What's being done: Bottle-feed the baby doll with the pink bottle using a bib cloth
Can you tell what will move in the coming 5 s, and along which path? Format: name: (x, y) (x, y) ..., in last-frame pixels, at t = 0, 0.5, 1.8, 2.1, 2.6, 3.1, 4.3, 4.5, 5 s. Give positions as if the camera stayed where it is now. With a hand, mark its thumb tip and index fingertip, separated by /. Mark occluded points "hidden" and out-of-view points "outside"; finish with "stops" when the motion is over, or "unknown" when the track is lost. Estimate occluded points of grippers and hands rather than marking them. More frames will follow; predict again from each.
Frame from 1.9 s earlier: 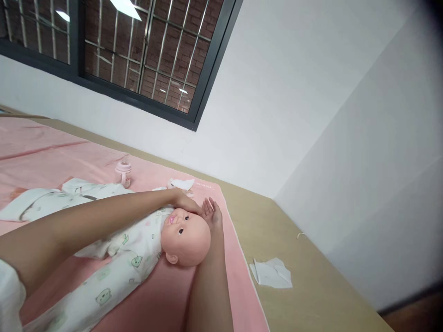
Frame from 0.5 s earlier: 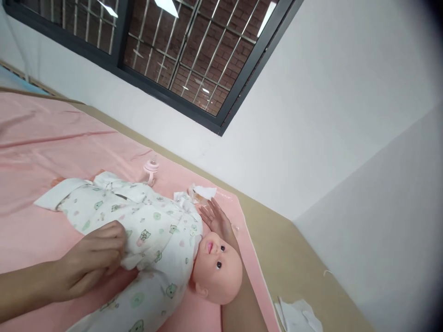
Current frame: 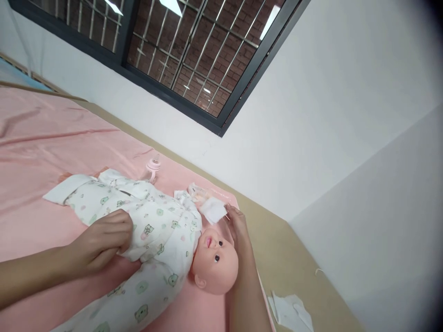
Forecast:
white bib cloth: (214, 210) (224, 216) (203, 221) (199, 251) (197, 258) (194, 251) (202, 235) (203, 234) (202, 243)
left hand: (120, 236)/(117, 254) (147, 233)/(169, 240) (220, 213)/(212, 213) (212, 243)/(198, 234) (201, 242)/(194, 227) (198, 233)/(194, 225) (201, 224)/(197, 227) (195, 221)/(200, 230) (196, 229)/(197, 241)
right hand: (226, 205)/(225, 207) (226, 206)/(226, 204) (240, 198)/(252, 182) (225, 209)/(230, 200) (214, 225)/(217, 219) (215, 225)/(216, 220) (216, 221)/(217, 220) stops

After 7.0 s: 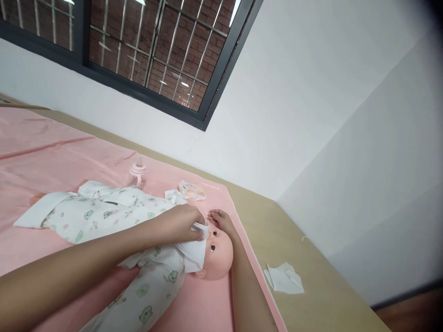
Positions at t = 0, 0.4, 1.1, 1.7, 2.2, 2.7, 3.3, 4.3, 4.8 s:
white bib cloth: (194, 250) (193, 249) (194, 236) (196, 234) (196, 239) (197, 239) (201, 198) (217, 209) (216, 202)
left hand: (199, 235)/(190, 233) (192, 231)/(186, 228) (196, 224)/(196, 228) (200, 222)/(201, 227) (190, 227)/(206, 232) (193, 227)/(205, 231) (198, 215)/(203, 189) (166, 166)/(164, 162) unknown
right hand: (212, 213)/(210, 212) (211, 213)/(210, 212) (210, 213)/(210, 212) (211, 213)/(210, 212) (211, 213)/(210, 212) (211, 213)/(210, 212) (223, 191)/(220, 190) (229, 205)/(216, 202) (226, 202)/(222, 193)

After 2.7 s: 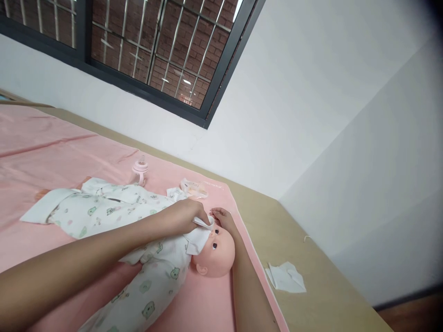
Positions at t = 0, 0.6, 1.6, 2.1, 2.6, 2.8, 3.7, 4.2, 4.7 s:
white bib cloth: (199, 237) (203, 197) (219, 207) (218, 200) (200, 173) (195, 181) (196, 187) stops
pink baby bottle: (140, 172) (140, 172) (140, 172) (140, 172) (140, 169) (140, 167) (137, 166) (138, 168) (141, 162)
left hand: (195, 225)/(207, 229) (200, 213)/(205, 187) (168, 164)/(166, 160) unknown
right hand: (212, 211)/(212, 210) (226, 189)/(223, 189) (231, 204)/(218, 201) (228, 201)/(224, 191) (209, 174)/(207, 169) (203, 183)/(200, 178) (229, 201)/(234, 196) (223, 215)/(234, 211) unknown

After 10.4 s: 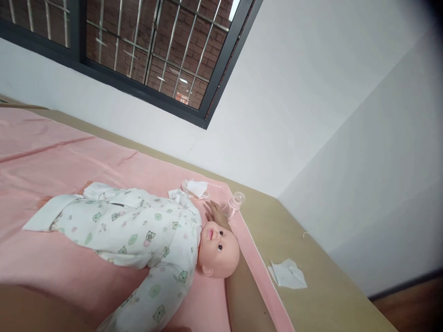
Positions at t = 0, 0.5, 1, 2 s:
left hand: (221, 272)/(231, 271) (242, 262)/(253, 263) (258, 262)/(270, 264) (236, 267)/(253, 260)

